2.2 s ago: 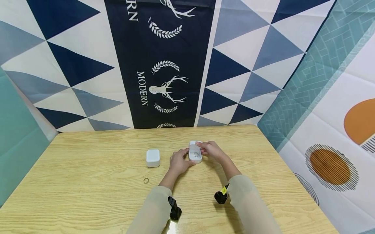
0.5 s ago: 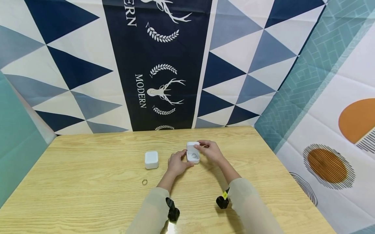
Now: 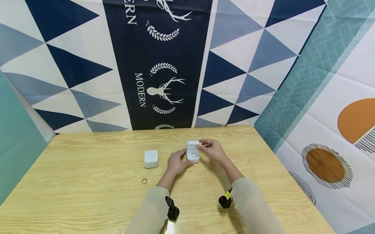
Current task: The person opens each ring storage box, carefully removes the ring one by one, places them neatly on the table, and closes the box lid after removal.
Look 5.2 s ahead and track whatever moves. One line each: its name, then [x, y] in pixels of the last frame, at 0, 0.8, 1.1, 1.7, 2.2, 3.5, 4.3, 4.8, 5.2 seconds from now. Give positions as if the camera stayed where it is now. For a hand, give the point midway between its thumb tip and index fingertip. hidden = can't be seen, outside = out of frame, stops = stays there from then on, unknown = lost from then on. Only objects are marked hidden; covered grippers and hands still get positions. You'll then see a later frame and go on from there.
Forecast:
right hand: [204, 144] [206, 147] [206, 148] [203, 150] [202, 151] [200, 153] stops

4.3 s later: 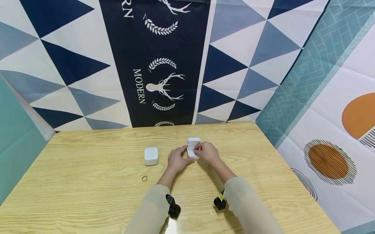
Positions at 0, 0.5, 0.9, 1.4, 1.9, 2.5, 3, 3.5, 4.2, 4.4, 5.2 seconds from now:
small silver ring: [195, 152] [194, 152] [195, 153] [195, 151] [196, 150] [195, 151] [194, 153] [193, 155] [192, 158] [192, 159] [190, 165]
right hand: [200, 152] [200, 152] [200, 151] [202, 150] [203, 148] [203, 149] [201, 151] [200, 153] [199, 156] [199, 158] [197, 163]

